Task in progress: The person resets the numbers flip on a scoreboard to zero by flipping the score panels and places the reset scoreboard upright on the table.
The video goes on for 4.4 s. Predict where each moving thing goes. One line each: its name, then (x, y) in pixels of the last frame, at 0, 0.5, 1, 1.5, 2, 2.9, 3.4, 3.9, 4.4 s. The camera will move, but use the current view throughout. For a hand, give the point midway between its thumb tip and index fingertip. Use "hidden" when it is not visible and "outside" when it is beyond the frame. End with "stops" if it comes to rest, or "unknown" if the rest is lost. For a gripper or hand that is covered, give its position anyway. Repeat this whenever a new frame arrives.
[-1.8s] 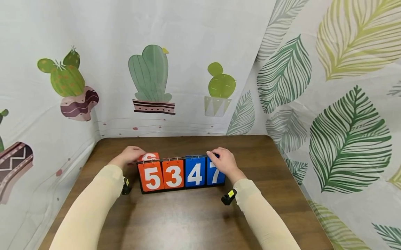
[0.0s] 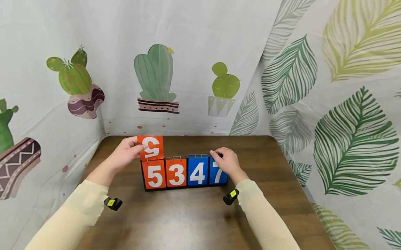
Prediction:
orange number card (4 and 5): (151, 148) (151, 144) (150, 147) (149, 153) (148, 165) (154, 176) stops
left hand: (145, 143) (147, 147) (148, 147) (148, 157) (150, 165) (154, 190) (157, 189) (158, 173) (144, 142)

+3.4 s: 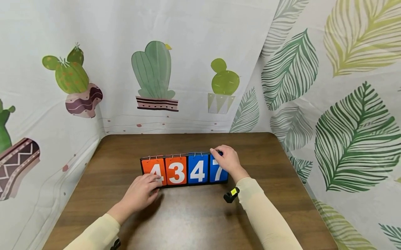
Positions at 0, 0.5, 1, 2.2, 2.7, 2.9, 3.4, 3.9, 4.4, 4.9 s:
left hand: (157, 188) (158, 172) (143, 141) (151, 158) (144, 159) (145, 159) (147, 157) (146, 158) (144, 146) (143, 133)

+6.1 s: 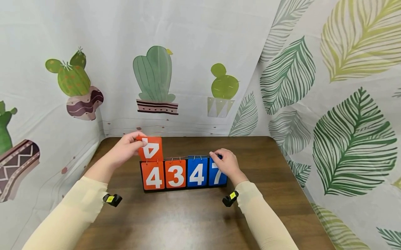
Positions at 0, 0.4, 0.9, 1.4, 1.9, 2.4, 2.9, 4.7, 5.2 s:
orange number card (3 and 4): (150, 149) (150, 158) (153, 169) (153, 176) stops
left hand: (145, 141) (147, 157) (151, 179) (155, 188) (157, 189) (156, 189) (160, 188) (153, 158) unknown

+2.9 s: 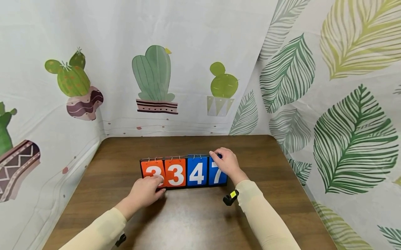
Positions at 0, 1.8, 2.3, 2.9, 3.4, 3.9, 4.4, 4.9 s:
orange number card (2 and 3): hidden hidden hidden hidden (152, 156) (151, 150) (152, 145) (151, 143)
left hand: (160, 187) (153, 158) unknown

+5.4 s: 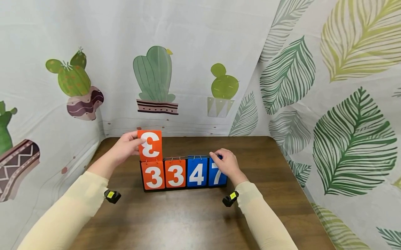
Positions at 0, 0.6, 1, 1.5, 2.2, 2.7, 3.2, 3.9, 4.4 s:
orange number card (2 and 3): (150, 145) (148, 154) (148, 168) (150, 177) (153, 177) stops
left hand: (144, 137) (146, 155) (147, 172) (150, 188) (155, 191) (156, 188) (156, 188) (158, 155) (154, 146)

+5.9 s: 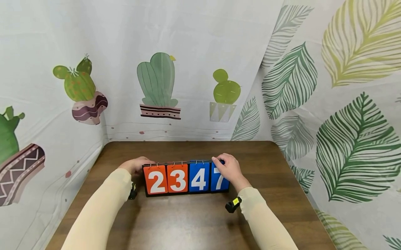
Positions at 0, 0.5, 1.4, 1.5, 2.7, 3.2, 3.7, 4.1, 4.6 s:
orange number card (1 and 2): hidden (155, 159) (154, 149) (154, 148) (153, 153) (155, 164) (156, 175) (156, 181) (156, 182)
left hand: (152, 167) (150, 158) (147, 136) (147, 136) (148, 147) (150, 166) (154, 184) (154, 194) (153, 196)

